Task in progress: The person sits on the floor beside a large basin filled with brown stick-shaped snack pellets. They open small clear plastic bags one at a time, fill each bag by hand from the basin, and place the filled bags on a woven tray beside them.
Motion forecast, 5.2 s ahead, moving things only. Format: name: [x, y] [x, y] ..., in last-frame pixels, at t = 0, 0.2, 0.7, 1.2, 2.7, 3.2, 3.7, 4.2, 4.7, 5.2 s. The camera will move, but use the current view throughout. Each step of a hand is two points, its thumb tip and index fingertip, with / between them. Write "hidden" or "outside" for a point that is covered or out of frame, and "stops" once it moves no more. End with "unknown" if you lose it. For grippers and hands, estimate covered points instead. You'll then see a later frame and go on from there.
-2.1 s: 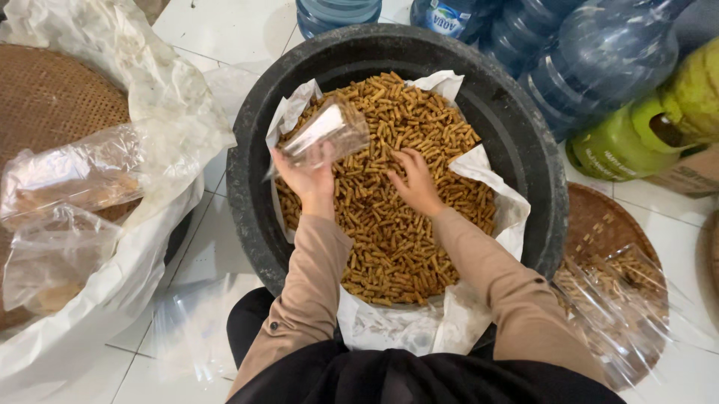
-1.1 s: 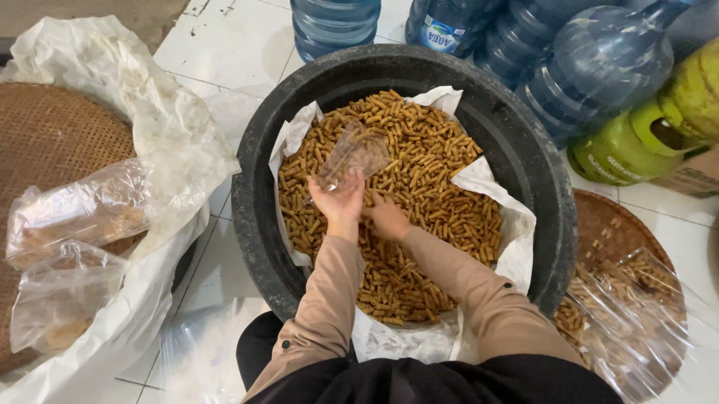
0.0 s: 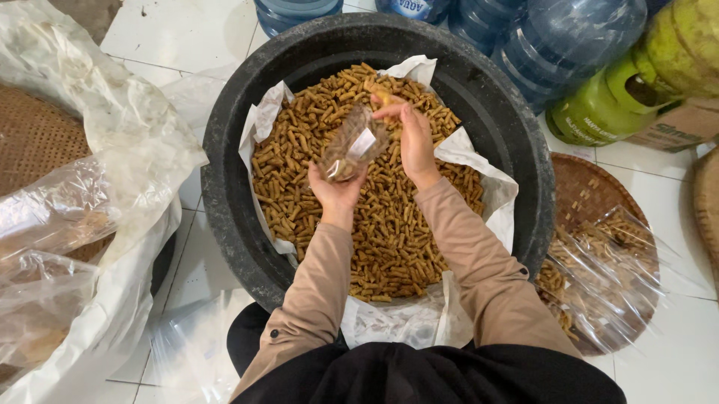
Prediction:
small clear plastic bag: [354, 144] [352, 142] [337, 142] [344, 141] [516, 161] [582, 255] [572, 260] hidden hidden hidden
yellow-brown snack clump: hidden hidden hidden hidden hidden [359, 176] [55, 145] hidden hidden hidden
left hand: [311, 165]/[331, 151] [308, 163]/[329, 150] [292, 162]/[329, 142] [296, 165]/[316, 155] [368, 208]/[368, 195] [353, 183]/[350, 177] [40, 165]/[38, 157] [120, 144]/[118, 148] [215, 324]/[151, 336] [179, 361]/[174, 353]
right hand: [406, 105]/[376, 117] [423, 112]/[373, 128] [343, 204]/[354, 172] [386, 180]/[383, 169] [517, 206]/[542, 165] [565, 263]/[575, 239] [572, 256]/[571, 244] [574, 226]/[579, 216] [421, 214]/[413, 192] [380, 220]/[376, 205]

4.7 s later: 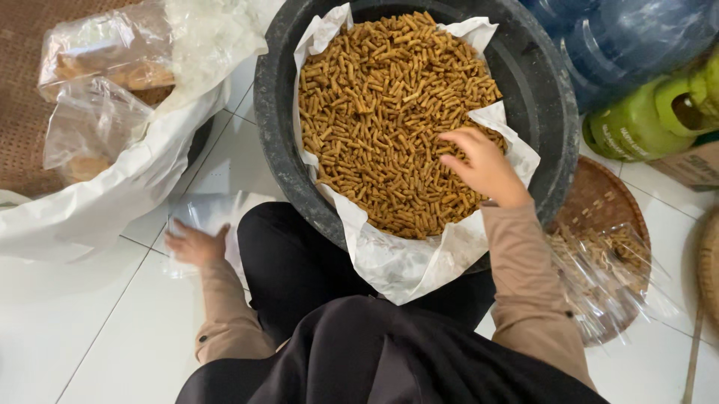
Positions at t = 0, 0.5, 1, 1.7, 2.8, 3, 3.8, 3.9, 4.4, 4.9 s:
small clear plastic bag: hidden [203, 227] [350, 102] [435, 138] [419, 136] [414, 129] [414, 86] [414, 96] [379, 82] [447, 126]
left hand: [227, 224]/[171, 215] [189, 244]/[186, 236] [374, 138]/[367, 107] [371, 94]/[363, 107] [374, 90]/[379, 118] [378, 103]/[385, 112] [384, 96]/[393, 98] [392, 102]/[398, 100] [409, 116]/[416, 95] [450, 175]/[466, 154]
right hand: [445, 159]/[444, 137] [402, 170]/[401, 156] [446, 120]/[441, 108] [504, 117]/[488, 111] [486, 114]/[488, 106] [478, 115]/[488, 103] [428, 129]/[443, 106] [429, 129]/[446, 105] [422, 131]/[422, 111] [454, 112]/[453, 101]

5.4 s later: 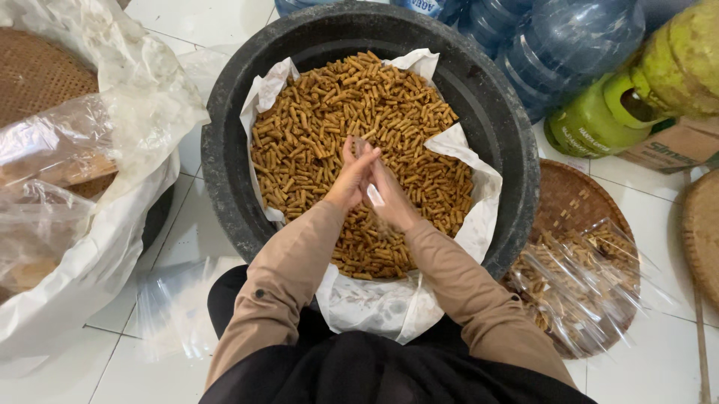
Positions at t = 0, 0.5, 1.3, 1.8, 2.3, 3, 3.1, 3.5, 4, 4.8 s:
small clear plastic bag: [374, 191] [312, 137] [336, 129] [342, 128] [344, 129] [313, 111] [318, 110] [316, 109] [335, 118] [337, 120]
handful of brown snack sticks: hidden hidden hidden [394, 159] [376, 110] hidden hidden hidden hidden hidden
left hand: [376, 150]/[353, 133] [271, 115]/[276, 115] [284, 125]/[300, 130] [290, 134]/[315, 135] [296, 134]/[321, 131] [270, 138]/[304, 119] [273, 135]/[308, 120] [275, 133]/[308, 112] [288, 137]/[319, 125] [286, 133]/[319, 116]
right hand: [360, 184]/[365, 142] [377, 182]/[386, 164] [359, 257]/[343, 226] [388, 172]/[391, 157] [374, 132]/[363, 108] [358, 67]/[371, 44] [349, 68]/[368, 43] [314, 113]/[316, 82] [378, 157]/[378, 147] [384, 72]/[378, 63]

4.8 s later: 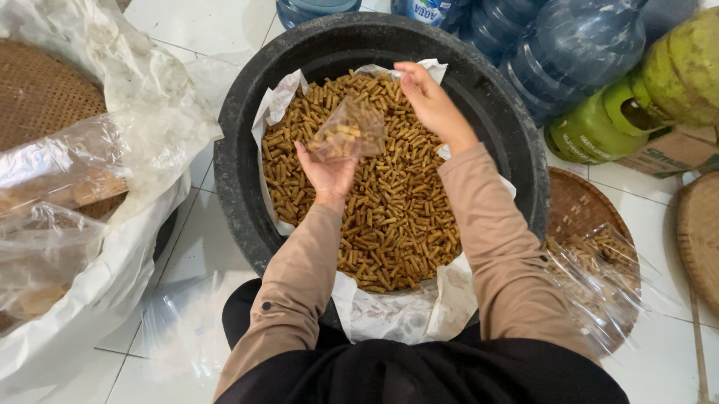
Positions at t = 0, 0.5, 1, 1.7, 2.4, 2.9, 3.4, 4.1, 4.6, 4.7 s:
small clear plastic bag: [348, 131] [338, 134] [359, 143] [382, 160] [618, 250] [572, 263] [572, 257] hidden hidden hidden
left hand: [295, 144]/[327, 126] [289, 152]/[314, 133] [306, 151]/[334, 139] [361, 146]/[371, 146] [355, 232]/[346, 206] [347, 223]/[339, 200] [379, 195]/[379, 172] [213, 282]/[161, 280] [173, 287]/[162, 287] [173, 280]/[146, 283]
right hand: [398, 85]/[391, 75] [374, 245]/[371, 237] [405, 141]/[401, 130] [397, 193]/[387, 164] [591, 270]/[620, 245] [553, 268]/[551, 244] [598, 247]/[616, 236] [357, 228]/[364, 196] [370, 230]/[365, 206] [370, 230]/[366, 208]

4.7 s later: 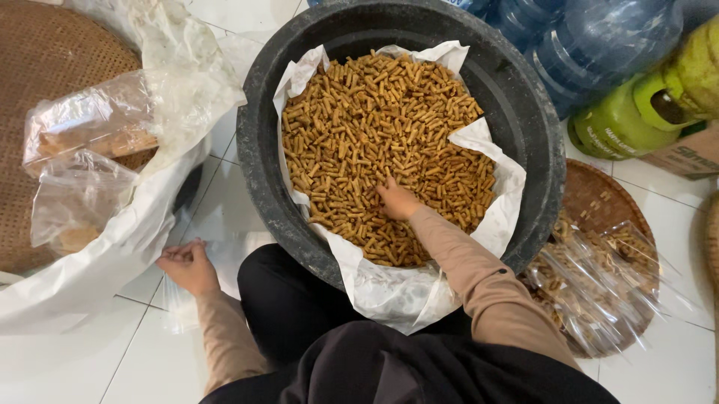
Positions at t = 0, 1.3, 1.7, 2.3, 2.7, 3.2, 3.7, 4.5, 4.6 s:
small clear plastic bag: [197, 230] [391, 143] [400, 151] [386, 96] [379, 91] [381, 140] [322, 97] [332, 81] [340, 82]
flat yellow snack piece: hidden hidden hidden hidden hidden hidden hidden [379, 64] [408, 25]
left hand: [194, 241]/[169, 242] [381, 118]/[380, 116] [403, 126]/[394, 110] [419, 160]/[417, 125] [362, 109]/[380, 96] [377, 112]/[382, 95] [259, 103]/[276, 77] [280, 113]/[308, 95] [287, 115]/[312, 105]
right hand: [383, 212]/[380, 190] [428, 128]/[441, 109] [408, 140]/[410, 132] [399, 144]/[401, 114] [381, 151]/[376, 122] [377, 157]/[385, 121] [404, 129]/[399, 116] [380, 62]/[385, 57] [407, 30]/[416, 25]

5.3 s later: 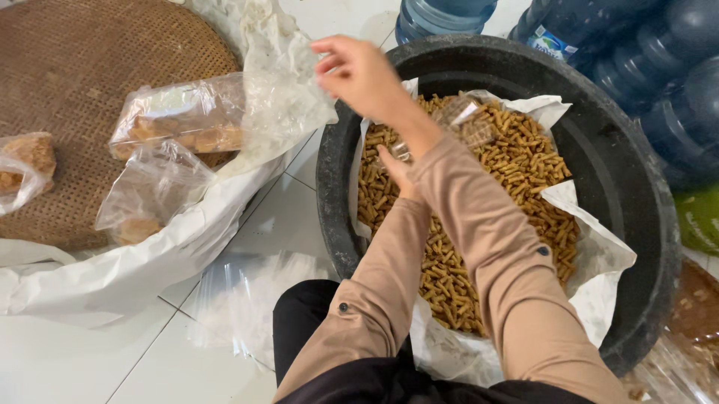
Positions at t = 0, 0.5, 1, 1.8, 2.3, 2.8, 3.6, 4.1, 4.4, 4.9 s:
small clear plastic bag: [444, 129] [423, 132] [431, 133] [454, 142] [460, 147] [463, 138] [454, 136] [455, 139] [461, 145] [455, 144]
handful of brown snack sticks: hidden hidden hidden hidden [569, 123] [505, 134] [426, 157] [426, 162] hidden hidden
handful of brown snack sticks: hidden hidden hidden hidden hidden hidden hidden [496, 209] [558, 113] [447, 159]
left hand: [380, 147]/[398, 139] [362, 152]/[382, 148] [368, 148]/[388, 143] [390, 149]/[415, 143] [399, 155]/[421, 148] [397, 155]/[428, 145] [391, 149]/[421, 139] [390, 153]/[412, 145] stops
right hand: [326, 77]/[320, 48] [487, 131]/[508, 115] [443, 151]/[458, 132] [456, 237]/[452, 209] [533, 139]/[556, 115] [553, 116]/[503, 91] [440, 253]/[438, 223] [487, 209]/[490, 197] [571, 106]/[569, 85] [578, 98]/[556, 99]

